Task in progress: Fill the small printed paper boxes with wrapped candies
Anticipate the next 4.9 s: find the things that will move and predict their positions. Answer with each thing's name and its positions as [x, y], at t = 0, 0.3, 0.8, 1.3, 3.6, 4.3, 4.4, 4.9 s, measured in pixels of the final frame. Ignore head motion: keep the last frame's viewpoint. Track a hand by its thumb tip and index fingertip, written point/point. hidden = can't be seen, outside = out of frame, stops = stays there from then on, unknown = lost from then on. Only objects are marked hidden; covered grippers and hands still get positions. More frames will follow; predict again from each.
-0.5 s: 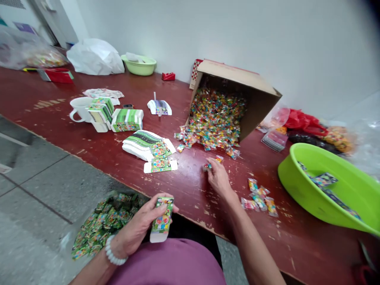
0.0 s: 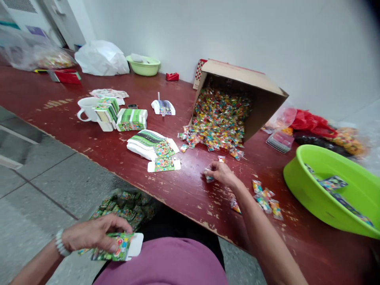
small green printed paper box: [118, 246] [144, 214] [163, 220] [163, 213] [117, 211] hidden hidden hidden
small green printed paper box: [164, 165] [164, 165] [164, 165] [164, 165] [161, 167] [156, 196] [147, 207] [149, 217]
clear packet of colorful candies: [209, 176] [190, 180] [177, 203] hidden hidden hidden hidden hidden
left hand: [120, 246]/[130, 235] [148, 215]/[150, 210] [171, 221]/[176, 208] [165, 194]/[175, 200] [119, 197]/[123, 196] [134, 184]/[136, 173] [145, 198]/[155, 189] [148, 234]/[166, 222]
right hand: [203, 172]/[209, 172] [195, 174]/[197, 178] [183, 194]/[186, 197] [184, 200]/[184, 195] [162, 176]/[166, 161] [167, 185]/[167, 184] [160, 193]/[159, 194] [159, 205]/[160, 180]

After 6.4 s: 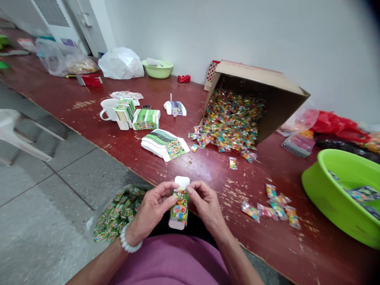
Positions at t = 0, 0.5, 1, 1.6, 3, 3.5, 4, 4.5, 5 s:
small green printed paper box: [179, 204] [177, 211] [175, 208] [172, 211] [173, 205] [178, 209] [178, 209] [178, 206] [172, 204]
clear packet of colorful candies: [233, 163] [233, 163] [233, 163] [233, 163] [198, 181] [192, 192] [191, 192] [185, 197] hidden
left hand: [179, 198]/[180, 189] [181, 196]/[174, 187] [176, 182]/[188, 184] [175, 184]/[188, 188] [176, 211]/[181, 201] [183, 215]/[190, 199] [183, 215]/[190, 199] [183, 213]/[189, 201] [177, 187]/[184, 188]
right hand: [188, 189]/[188, 194] [187, 192]/[187, 196] [185, 195]/[185, 198] [182, 200]/[177, 201] [205, 176]/[206, 180] [197, 186]/[200, 191] [197, 186]/[200, 191] [191, 195]/[190, 195] [183, 197]/[186, 204]

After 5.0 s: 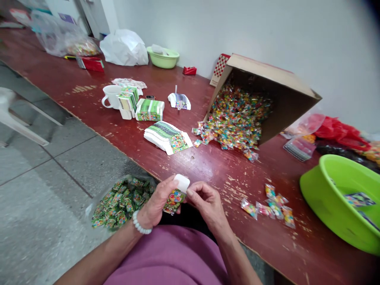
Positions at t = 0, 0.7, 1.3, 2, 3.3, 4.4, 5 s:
small green printed paper box: [176, 197] [175, 199] [174, 203] [166, 200] hidden hidden hidden
small green printed paper box: hidden [177, 142] [177, 142] [177, 142] [172, 143] [121, 190] [110, 190]
left hand: [182, 181]/[187, 183] [177, 179]/[186, 178] [176, 179]/[190, 180] [171, 181]/[178, 180] [129, 182]/[131, 177] [151, 202]/[158, 199] [129, 196]/[152, 203]
right hand: [188, 191]/[189, 198] [185, 190]/[186, 181] [180, 190]/[183, 193] [160, 216]/[168, 184] [182, 149]/[190, 141] [154, 182]/[153, 183] [150, 188]/[148, 179]

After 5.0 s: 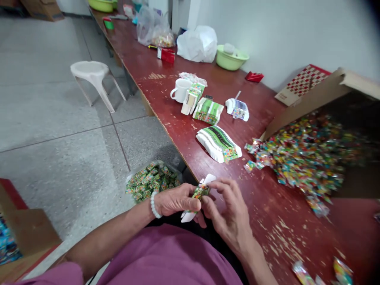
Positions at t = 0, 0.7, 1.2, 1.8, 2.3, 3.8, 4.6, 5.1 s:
small green printed paper box: [199, 196] [231, 265] [236, 225] [237, 239] [239, 245] [244, 240] [237, 239] [237, 239]
left hand: [203, 205]/[211, 217] [237, 275]/[225, 263] [234, 234]/[228, 214] [229, 218]/[225, 209] [230, 209]/[233, 208] [234, 203]/[241, 205] [232, 207]/[238, 206] [230, 200]/[237, 207]
right hand: [210, 198]/[210, 188] [224, 249]/[228, 238] [234, 217]/[227, 212] [237, 213]/[233, 216] [240, 218]/[235, 216] [246, 219]/[240, 222] [240, 214]/[236, 226] [238, 217]/[235, 220]

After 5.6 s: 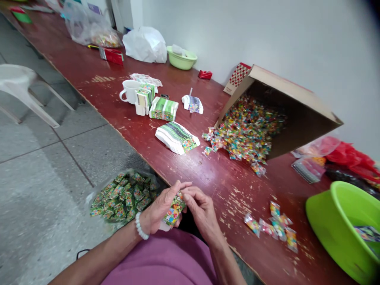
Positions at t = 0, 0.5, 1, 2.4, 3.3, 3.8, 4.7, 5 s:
small green printed paper box: [173, 211] [169, 217] [147, 215] [181, 189] [183, 195] [185, 192] [171, 182] [181, 187]
clear packet of colorful candies: [207, 150] [207, 149] [207, 161] [199, 197] [199, 204] [214, 202] [250, 205] [250, 205]
clear packet of colorful candies: hidden hidden hidden [221, 152] [221, 152] [221, 152] [219, 151] [213, 167]
left hand: [179, 181]/[191, 186] [175, 203]/[176, 199] [144, 222]/[152, 216] [197, 197]/[187, 186] [200, 202]/[192, 191] [201, 199]/[192, 190] [184, 184]/[178, 182] [192, 195]/[188, 188]
right hand: [186, 195]/[180, 200] [207, 152]/[205, 145] [203, 162]/[208, 160] [200, 204]/[198, 205] [209, 209]/[204, 212] [226, 206]/[220, 209] [216, 152]/[217, 153] [214, 170]/[210, 170]

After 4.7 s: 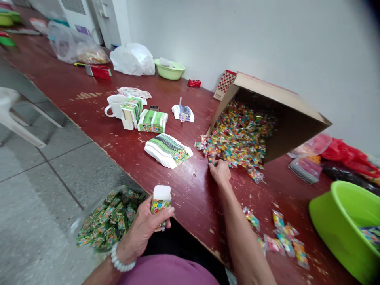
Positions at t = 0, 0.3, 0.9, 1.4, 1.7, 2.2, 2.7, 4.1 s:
small green printed paper box: [160, 206] [172, 209] [178, 236] [166, 236] [165, 239] [159, 245] [146, 245] hidden
clear packet of colorful candies: [213, 162] [205, 184] [186, 234] hidden hidden hidden hidden hidden
left hand: [175, 207]/[169, 204] [184, 219]/[181, 209] [196, 244]/[195, 228] [173, 214]/[181, 223] [169, 222]/[176, 215] [161, 220]/[178, 216] [152, 217]/[165, 217] [96, 171]/[99, 166]
right hand: [210, 162]/[212, 163] [208, 185]/[204, 184] [192, 219]/[188, 221] [178, 232]/[175, 229] [174, 234]/[178, 212] [165, 234]/[167, 230] [140, 266]/[154, 222] [157, 231]/[155, 220]

